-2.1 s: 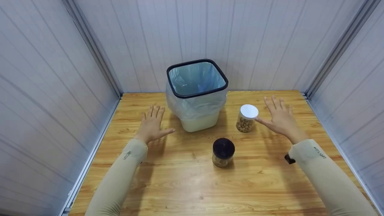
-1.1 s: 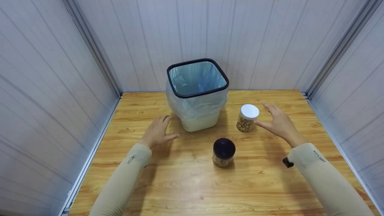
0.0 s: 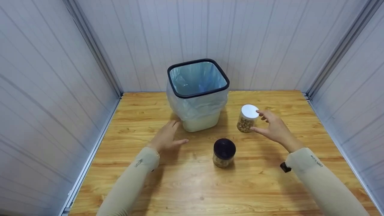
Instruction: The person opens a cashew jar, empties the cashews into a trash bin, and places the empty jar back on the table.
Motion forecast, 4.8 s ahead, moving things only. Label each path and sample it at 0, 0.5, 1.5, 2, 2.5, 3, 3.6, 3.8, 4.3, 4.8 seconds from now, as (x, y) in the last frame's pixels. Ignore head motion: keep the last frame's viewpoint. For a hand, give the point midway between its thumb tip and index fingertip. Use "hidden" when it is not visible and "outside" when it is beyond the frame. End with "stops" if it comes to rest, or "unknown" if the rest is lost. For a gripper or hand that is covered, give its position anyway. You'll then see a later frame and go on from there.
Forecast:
left hand: (183, 129) (187, 132) (197, 135) (201, 136) (206, 137) (211, 139) (215, 142) (216, 143) (218, 146) (220, 147)
right hand: (252, 119) (250, 122) (244, 128) (242, 132) (239, 137) (236, 141) (233, 145) (232, 147) (229, 150) (224, 153)

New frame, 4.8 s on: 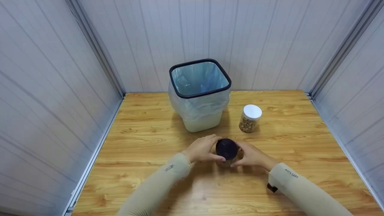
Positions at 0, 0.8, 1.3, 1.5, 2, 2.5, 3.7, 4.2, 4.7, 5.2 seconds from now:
clear cashew jar: (226, 158) (226, 157) (227, 152) (228, 149) (229, 143) stops
black jar lid: (227, 148) (227, 148) (227, 143) (226, 140) (224, 135) (224, 132) stops
left hand: (222, 148) (222, 148) (222, 143) (222, 140) (220, 136) (221, 129) stops
right hand: (226, 153) (223, 152) (226, 146) (228, 143) (228, 139) (229, 136) (222, 140) stops

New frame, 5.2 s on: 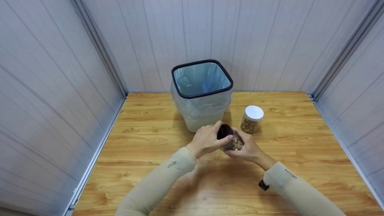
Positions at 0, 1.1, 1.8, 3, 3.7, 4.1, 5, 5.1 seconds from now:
left hand: (225, 131) (227, 131) (222, 138) (222, 138) (220, 139) (220, 138) (223, 135) (223, 133)

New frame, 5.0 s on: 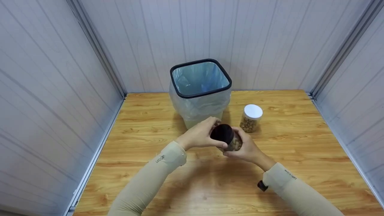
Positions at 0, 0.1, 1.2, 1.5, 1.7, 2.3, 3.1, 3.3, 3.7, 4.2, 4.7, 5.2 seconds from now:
black jar lid: (222, 134) (221, 134) (220, 138) (220, 136) (221, 135) (220, 137) (220, 136) (220, 135) (217, 132) (210, 132) (202, 133) (195, 136)
left hand: (222, 134) (223, 132) (221, 138) (222, 136) (222, 135) (223, 137) (223, 137) (223, 136) (220, 133) (214, 132) (205, 133) (198, 136)

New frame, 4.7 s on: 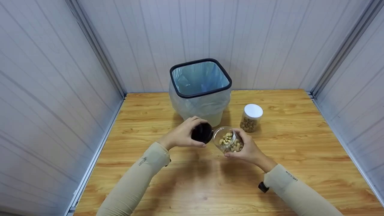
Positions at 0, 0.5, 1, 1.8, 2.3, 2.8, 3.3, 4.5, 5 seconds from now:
black jar lid: (202, 133) (195, 136) (185, 139) (173, 144) (169, 147) (169, 151) (170, 153) stops
left hand: (205, 133) (198, 136) (188, 140) (176, 143) (170, 146) (171, 150) (171, 153) (172, 147) (168, 137)

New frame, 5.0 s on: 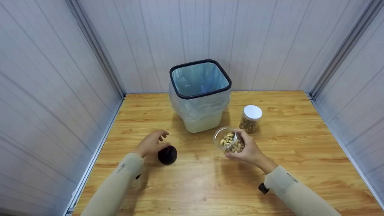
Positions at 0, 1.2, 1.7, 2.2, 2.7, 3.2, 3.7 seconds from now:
clear cashew jar: (229, 141) (230, 141) (229, 140) (230, 140) (230, 138) (230, 134) (233, 128)
left hand: (167, 138) (167, 110) (168, 98) (170, 87) (171, 81) (176, 80) (174, 82)
right hand: (226, 142) (226, 142) (226, 141) (226, 141) (226, 139) (228, 134) (230, 128)

